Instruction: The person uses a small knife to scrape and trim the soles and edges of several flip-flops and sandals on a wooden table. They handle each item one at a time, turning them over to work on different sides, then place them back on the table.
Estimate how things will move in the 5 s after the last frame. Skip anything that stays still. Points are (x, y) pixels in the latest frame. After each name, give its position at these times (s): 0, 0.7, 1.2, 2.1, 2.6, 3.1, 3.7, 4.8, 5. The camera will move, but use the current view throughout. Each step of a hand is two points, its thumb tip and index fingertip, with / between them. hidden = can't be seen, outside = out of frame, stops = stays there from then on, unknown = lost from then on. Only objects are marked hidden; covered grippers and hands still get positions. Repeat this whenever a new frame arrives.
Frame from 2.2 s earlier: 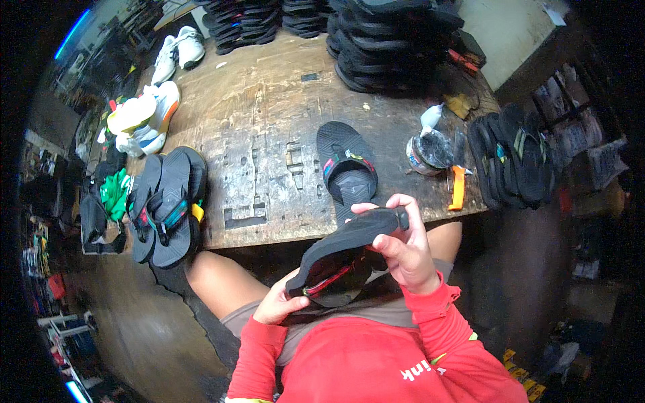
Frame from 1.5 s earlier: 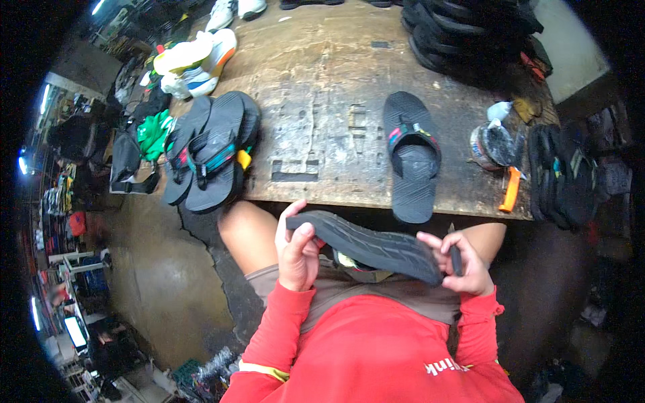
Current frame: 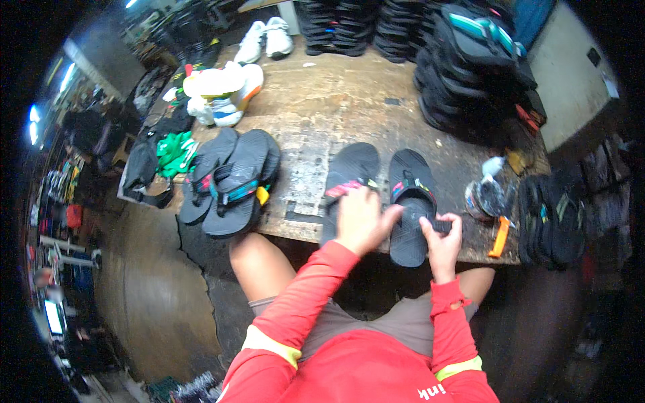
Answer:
small knife with black handle: (439, 226) (465, 269) (456, 276) (565, 204) (590, 242) (422, 238) (434, 268) (441, 234) (450, 224)
black flip-flop with multicolored strap: (350, 186) (233, 142) (228, 155) stops
black flip-flop with multicolored strap: (411, 205) (234, 205) (222, 195) (213, 194) stops
black flip-flop with green strap: (574, 217) (574, 217) (575, 222) (575, 228) (593, 247) (428, 215) (385, 214) (389, 263) (395, 258)
black flip-flop with green strap: (559, 218) (559, 218) (555, 215) (550, 212) (568, 239) (364, 215) (312, 186) stops
left hand: (399, 213)/(376, 203) (200, 183)/(211, 165) (197, 191)/(197, 150) (330, 275)/(333, 267) (342, 280)/(346, 270) (356, 271)/(331, 232) (372, 265)/(362, 222) (364, 266)/(381, 258) (365, 269)/(385, 259)
right hand: (422, 222)/(440, 219) (450, 261)/(459, 260) (435, 272)/(451, 264) (569, 209)/(573, 199) (590, 239)/(596, 229) (411, 222)/(426, 223) (418, 259)/(427, 258) (423, 236)/(432, 223) (439, 224)/(446, 213)

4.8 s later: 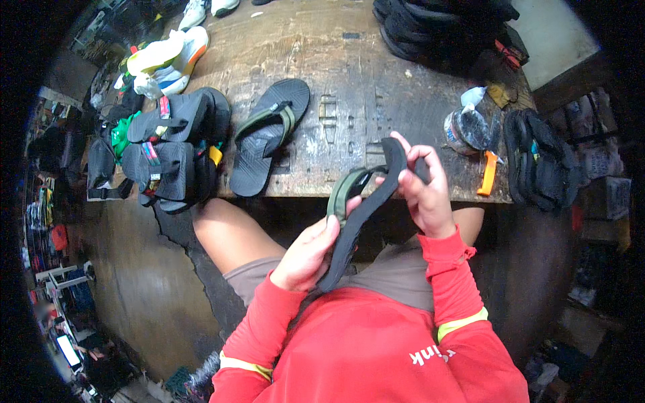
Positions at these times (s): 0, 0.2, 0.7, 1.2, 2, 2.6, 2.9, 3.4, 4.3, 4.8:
small knife with black handle: (421, 170) (431, 158) (425, 134) (419, 174) (452, 180) (461, 195) (451, 202) (455, 205) (415, 238) (394, 239)
black flip-flop with green strap: (363, 210) (369, 203) (361, 187) (353, 199) (385, 207) (374, 209) (364, 213) (362, 214) (329, 164) (344, 170)
left hand: (334, 217)/(355, 205) (335, 220)/(359, 205) (338, 209)/(357, 199) (330, 259)/(327, 193) (344, 275)/(346, 224) (286, 255)/(296, 216) (277, 252)/(289, 218) (262, 236)/(278, 200) (352, 202)/(301, 124) (293, 193)/(264, 161)
right hand: (400, 175)/(409, 159) (418, 158)/(425, 146) (412, 128)/(415, 123) (381, 218)/(407, 152) (431, 181)/(447, 161) (428, 213)/(456, 178) (409, 210)/(449, 183) (422, 207)/(450, 187) (389, 249)/(408, 227) (347, 257)/(382, 229)

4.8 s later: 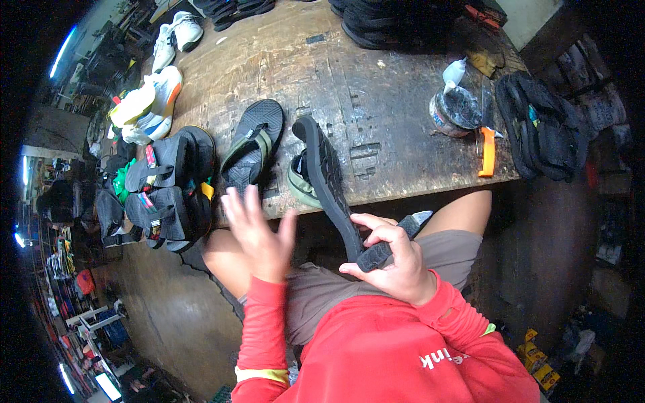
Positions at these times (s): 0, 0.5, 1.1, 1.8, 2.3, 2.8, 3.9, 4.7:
small knife with black handle: (388, 246) (428, 205) (425, 170) (427, 182) (454, 192) (438, 227) (372, 237) (301, 230)
black flip-flop with green strap: (324, 184) (340, 143) stops
black flip-flop with green strap: (251, 149) (283, 179) (352, 222) (368, 234) (349, 237) (321, 246) (258, 204) (255, 212)
left hand: (288, 212)/(250, 189) (268, 221)/(286, 207) (328, 269)/(350, 258) (345, 273)/(339, 248) (267, 273)/(288, 228) (254, 242)/(248, 210) (285, 237)/(268, 234) (286, 245)/(268, 236)
right hand: (345, 270)/(372, 239) (397, 209)/(419, 197) (393, 193)/(417, 148) (408, 216)/(415, 168) (449, 223)/(442, 174) (426, 259)/(429, 216) (366, 238)/(350, 220) (285, 244)/(280, 228)

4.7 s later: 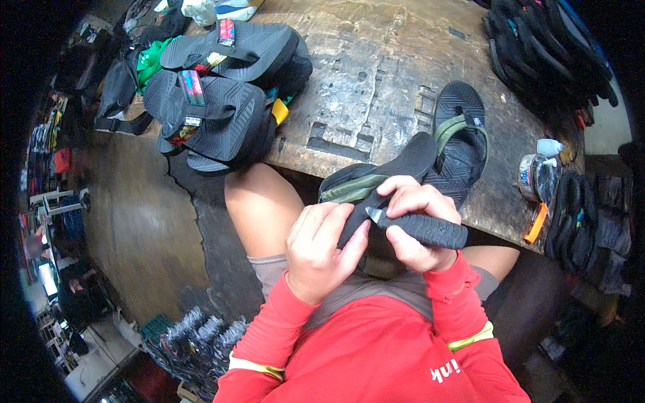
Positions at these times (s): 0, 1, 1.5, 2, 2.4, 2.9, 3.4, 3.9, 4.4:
small knife with black handle: (418, 229) (406, 238) (421, 211) (422, 207) (497, 212) (477, 242) (440, 265) (446, 273) (441, 280)
black flip-flop with green strap: (378, 181) (380, 179) (382, 179) (383, 182) (382, 182) (441, 172) (401, 190) (413, 194) (405, 198)
left hand: (361, 226)/(351, 208) (358, 226)/(358, 214) (363, 222)/(360, 210) (361, 226)/(359, 215) (350, 224)/(346, 195) (366, 214)/(370, 196) (387, 222)/(389, 195) (404, 275)/(418, 267) (394, 290)/(402, 276)
right hand: (386, 233)/(392, 213) (375, 237)/(380, 220) (394, 217)/(398, 189) (396, 214)/(399, 187) (489, 188)/(489, 173) (413, 251)/(478, 223) (396, 273)/(436, 259) (392, 285)/(437, 262) (396, 289)/(434, 270)

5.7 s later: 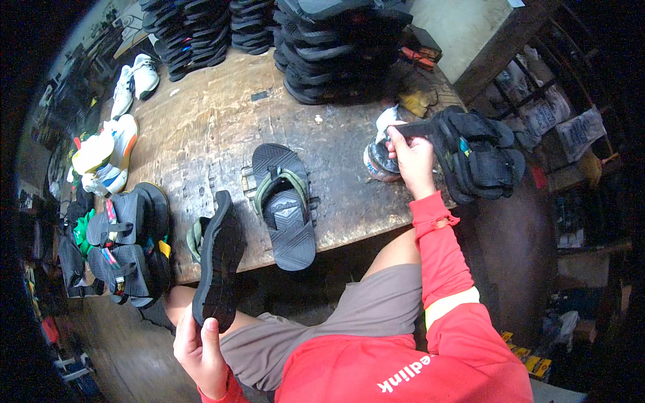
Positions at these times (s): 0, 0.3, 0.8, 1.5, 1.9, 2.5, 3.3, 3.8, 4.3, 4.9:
small knife with black handle: (413, 130) (412, 131) (428, 159) (308, 307) (300, 313) (273, 304) (320, 391) (298, 399) outside (330, 282)
black flip-flop with green strap: (217, 260) (220, 260) (227, 256) (233, 264) (231, 264) (232, 264) (236, 262) (230, 257) (227, 258) (236, 264)
left hand: (208, 318)/(201, 298) (211, 319)/(206, 301) (249, 312)/(226, 295) (270, 317)/(251, 301) (269, 320)/(253, 304) (268, 318)/(249, 301) (252, 315)/(234, 300) (238, 313)/(224, 300) (234, 312)/(218, 304) (264, 318)/(245, 307)
right hand: (389, 131)/(387, 127) (388, 132)/(386, 128) (417, 150)/(404, 140) (285, 329)/(278, 308) (274, 339)/(275, 312) (284, 364)/(261, 299) outside outside outside (302, 284)/(299, 270)

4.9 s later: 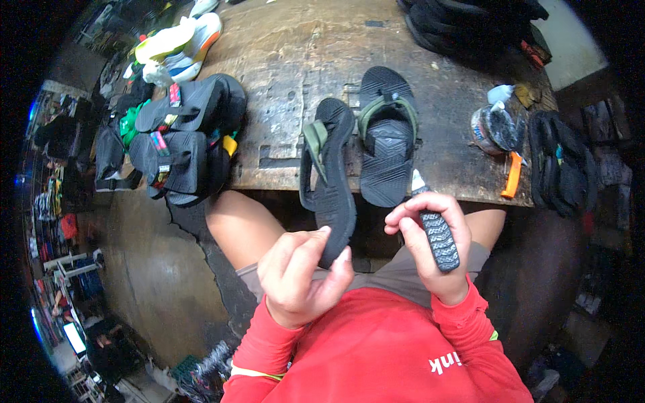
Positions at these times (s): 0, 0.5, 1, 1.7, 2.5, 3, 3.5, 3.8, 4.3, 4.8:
small knife with black handle: (435, 230) (409, 237) (436, 216) (418, 152) (429, 194) (455, 208) (444, 209) hidden hidden hidden
black flip-flop with green strap: (388, 136) (388, 136) (388, 136) (389, 135) (395, 185) (420, 190) (414, 196) (425, 203) (426, 209) (423, 203)
black flip-flop with green strap: (330, 176) (320, 184) (303, 182) (323, 143) (338, 190) (336, 198) (343, 208) (370, 223) (372, 231) (364, 227)
left hand: (338, 250)/(325, 230) (331, 264)/(318, 244) (312, 245)/(288, 211) (337, 193)/(301, 156) (358, 260)/(332, 206) (350, 251)/(323, 213) (348, 271)/(332, 228) (357, 286)/(356, 242) (363, 272)/(359, 243) (355, 268)/(347, 235)
right hand: (402, 222)/(406, 204) (377, 234)/(383, 217) (410, 209)/(417, 195) (399, 141)/(425, 132) (411, 187)/(417, 173) (444, 192)/(450, 184) (430, 194)/(434, 185) (412, 208)/(411, 190) (418, 210)/(413, 197) (418, 210)/(418, 198)

